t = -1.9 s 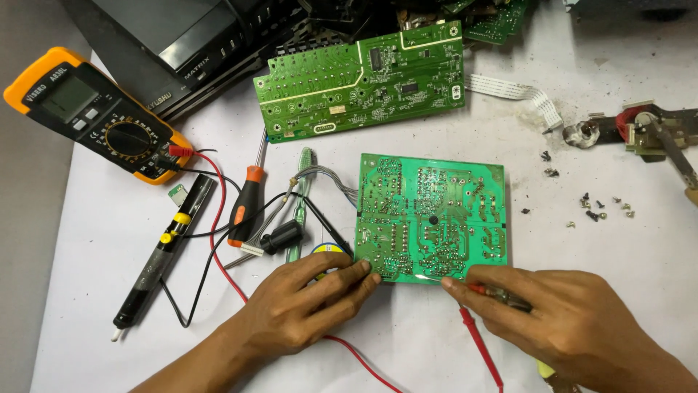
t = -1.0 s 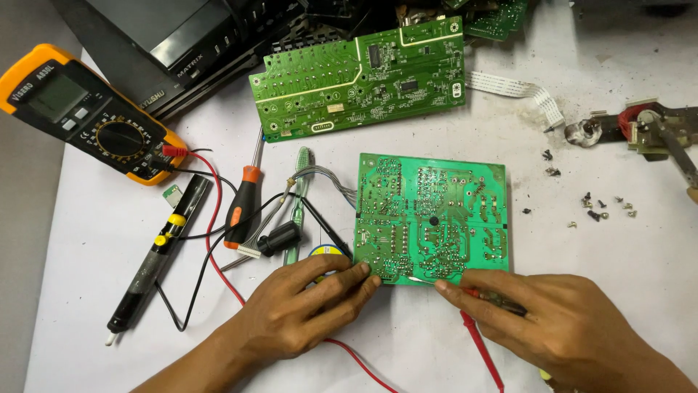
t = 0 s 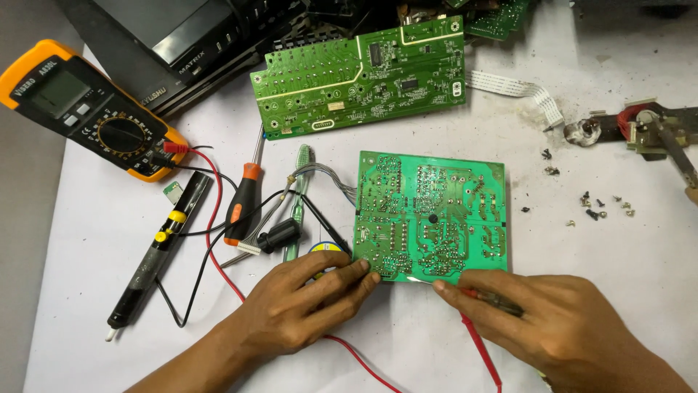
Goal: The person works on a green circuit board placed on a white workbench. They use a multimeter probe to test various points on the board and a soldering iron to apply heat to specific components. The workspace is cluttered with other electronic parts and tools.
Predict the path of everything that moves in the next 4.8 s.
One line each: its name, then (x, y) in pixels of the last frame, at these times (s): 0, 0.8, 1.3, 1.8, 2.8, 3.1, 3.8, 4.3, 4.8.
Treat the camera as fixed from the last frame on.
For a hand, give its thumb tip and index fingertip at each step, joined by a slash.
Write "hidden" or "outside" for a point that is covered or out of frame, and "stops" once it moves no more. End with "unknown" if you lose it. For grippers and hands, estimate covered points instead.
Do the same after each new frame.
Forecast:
small screwdriver with red and clear handle: (477, 294) (533, 299) (483, 293) (464, 293) (490, 299) (512, 295) (479, 295) (475, 291) (473, 290)
left hand: (357, 290)/(373, 279) (359, 288)/(376, 280) (347, 285)/(361, 274) (348, 284)/(359, 277) (347, 285)/(360, 277) (353, 289)/(370, 279) (367, 289)/(381, 280) stops
right hand: (484, 317)/(444, 289) (526, 316)/(489, 292) (483, 313)/(455, 289) (464, 305)/(429, 286) (485, 317)/(454, 291) (507, 312)/(481, 292) (470, 317)/(442, 287) (466, 316)/(438, 284) (466, 315)/(436, 286)

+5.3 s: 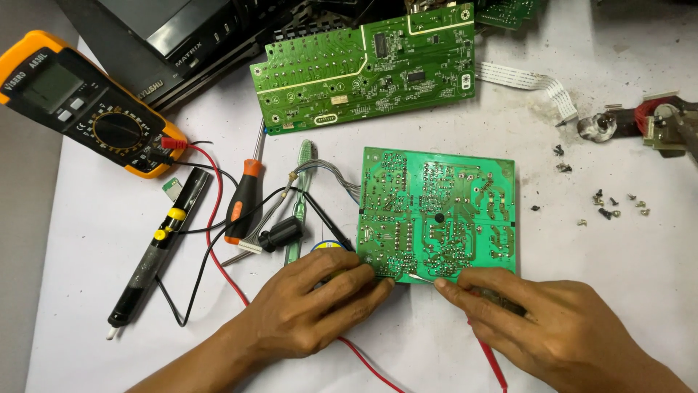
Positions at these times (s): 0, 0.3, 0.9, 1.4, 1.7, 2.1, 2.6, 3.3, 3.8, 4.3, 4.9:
small screwdriver with red and clear handle: (481, 293) (480, 296) (497, 332) (485, 366) (516, 294) (498, 281) (499, 281) (495, 291) (550, 258) (548, 269) (577, 243)
left hand: (371, 291)/(388, 282) (372, 292)/(389, 283) (396, 338)/(415, 324) (404, 353)/(404, 351) (380, 334)/(395, 323) (378, 327)/(389, 322) (373, 302)/(382, 297) (364, 302)/(380, 286) (357, 281)/(355, 265) (357, 309)/(380, 292) (356, 297)/(376, 278)
right hand: (473, 318)/(442, 286) (471, 319)/(443, 286) (484, 344)/(454, 329) (479, 375)/(445, 360) (510, 312)/(481, 291) (490, 297)/(462, 272) (493, 306)/(461, 275) (488, 316)/(459, 294) (515, 278)/(526, 241) (525, 282)/(532, 258) (560, 247)/(565, 230)

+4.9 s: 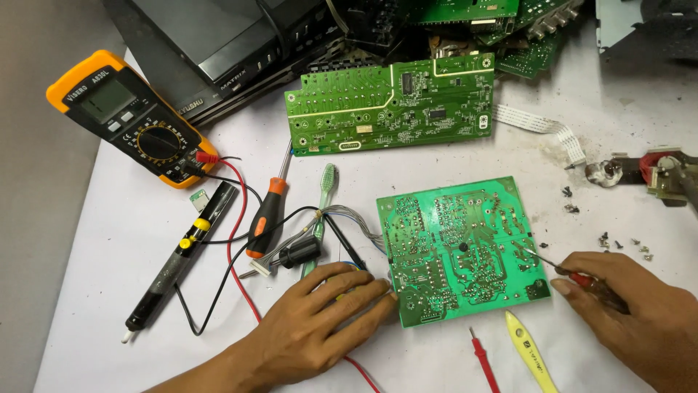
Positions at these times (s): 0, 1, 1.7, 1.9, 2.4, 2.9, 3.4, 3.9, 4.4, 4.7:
small screwdriver with red and clear handle: (582, 281) (560, 298) (568, 290) (536, 291) (552, 263) (550, 267) stops
left hand: (374, 318)/(393, 300) (372, 305)/(391, 282) (368, 314)/(394, 292) (392, 312)/(405, 287) (388, 304)/(409, 288) (388, 306)/(408, 287) (382, 307)/(410, 287) (384, 306)/(408, 288) (383, 310)/(410, 288) (383, 313)/(409, 288)
right hand: (565, 283)/(570, 267) (547, 310)/(545, 284) (555, 299)/(556, 272) (526, 306)/(514, 277) (553, 284)/(521, 251) (549, 287)/(513, 254) (546, 282)/(516, 257) (543, 288)/(513, 259) (547, 288)/(516, 261) (540, 285)/(513, 258)

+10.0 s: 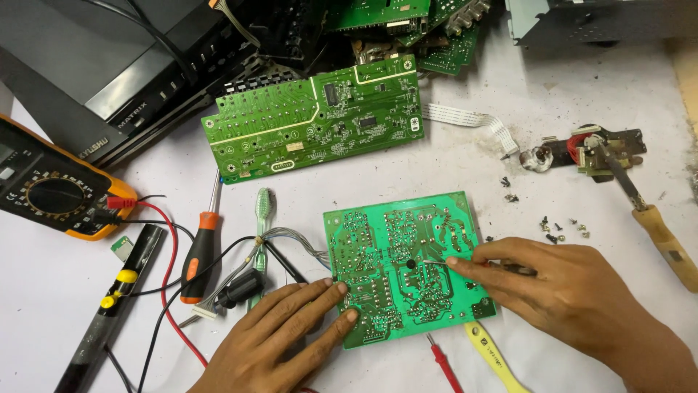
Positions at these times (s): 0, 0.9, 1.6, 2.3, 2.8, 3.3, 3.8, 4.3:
right hand: (488, 284)/(456, 264) (493, 281)/(462, 264) (480, 275)/(451, 256) (477, 271)/(450, 254) (483, 274)/(450, 254) stops

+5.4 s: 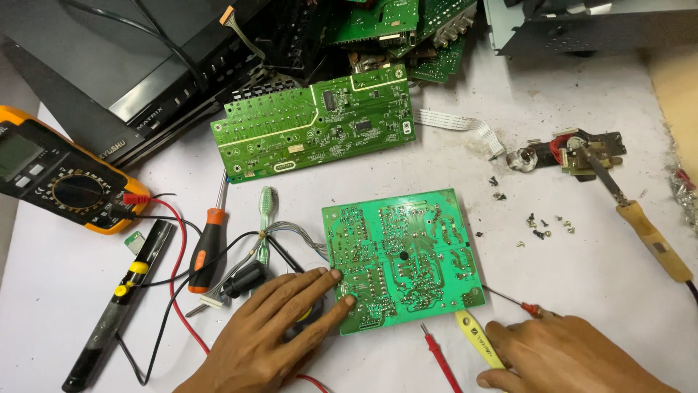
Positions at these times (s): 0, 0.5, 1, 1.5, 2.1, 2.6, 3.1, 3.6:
yellow-handled paintbrush: (483, 347) (502, 278) (523, 262) (551, 245) (592, 231) (601, 259) (548, 311) (476, 369)
right hand: (482, 379)/(509, 356) (478, 284)/(474, 255) (505, 267)/(514, 243) (521, 239)/(533, 221) (568, 219)/(581, 209) (576, 254)/(574, 244) (531, 316)/(530, 317) (517, 328)/(543, 310)

